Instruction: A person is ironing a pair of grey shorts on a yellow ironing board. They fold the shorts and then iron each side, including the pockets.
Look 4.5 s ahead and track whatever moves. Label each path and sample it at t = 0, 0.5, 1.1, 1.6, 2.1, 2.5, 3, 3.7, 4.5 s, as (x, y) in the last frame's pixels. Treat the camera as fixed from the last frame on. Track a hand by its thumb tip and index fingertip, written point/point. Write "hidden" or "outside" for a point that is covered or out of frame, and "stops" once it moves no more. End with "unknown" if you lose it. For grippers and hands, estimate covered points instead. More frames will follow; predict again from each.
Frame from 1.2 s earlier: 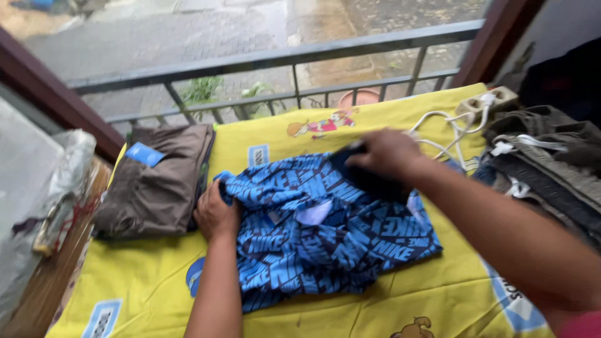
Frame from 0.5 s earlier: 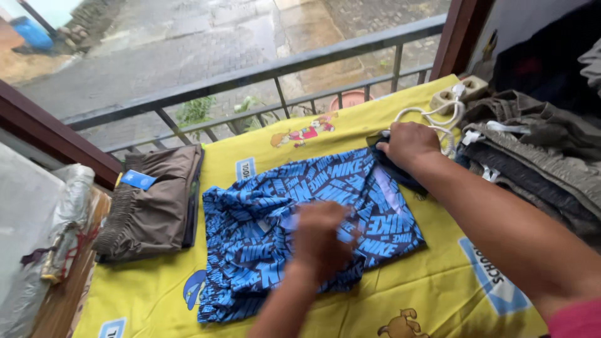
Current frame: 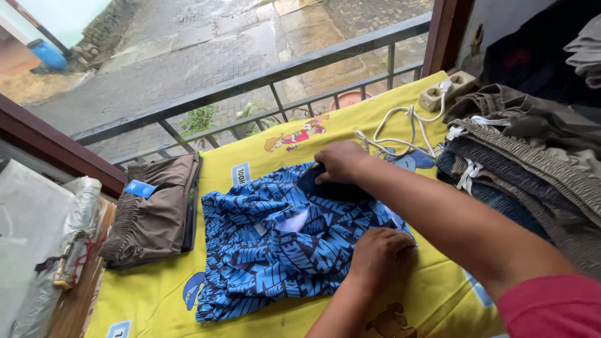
blue Nike-print shorts: (296, 239) (296, 239) (296, 239) (291, 234) (300, 228) (293, 231) (290, 232) (296, 230) (291, 227)
black clothes iron: (333, 183) (372, 168) (394, 125) (388, 124) stops
left hand: (407, 249)/(414, 247) (409, 250)/(401, 225) (313, 241)/(278, 229) (319, 213)/(294, 191) (359, 251)/(359, 244) (327, 230)/(332, 229) (273, 211)/(290, 227) (358, 227)/(359, 230) (339, 212)/(337, 213)
right hand: (317, 183)/(325, 165) (351, 151)/(368, 147) (400, 128)/(412, 127) (332, 190)/(320, 177) (371, 157)/(367, 149) (342, 166)/(341, 151) (333, 203)/(349, 205) (386, 221)/(387, 215) (327, 179)/(324, 173)

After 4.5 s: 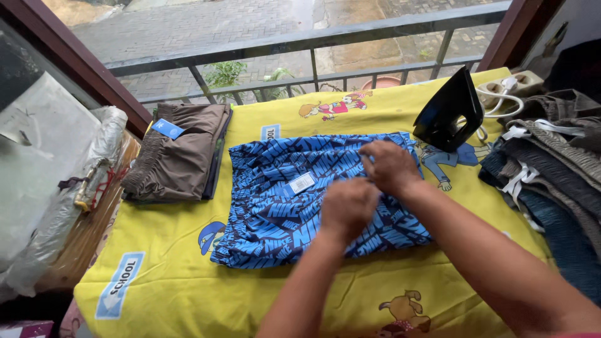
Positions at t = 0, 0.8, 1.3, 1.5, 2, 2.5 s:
blue Nike-print shorts: (321, 199) (336, 201) (324, 134) (325, 144) (331, 179) (336, 208)
left hand: (372, 195)/(368, 196) (255, 157)/(253, 141) (221, 103)/(226, 99) (231, 127)/(230, 125) (239, 209)/(246, 203) (247, 162)/(227, 187)
right hand: (364, 160)/(362, 153) (391, 150)/(381, 134) (420, 88)/(404, 71) (423, 116)/(410, 105) (427, 199)/(409, 191) (392, 166)/(388, 151)

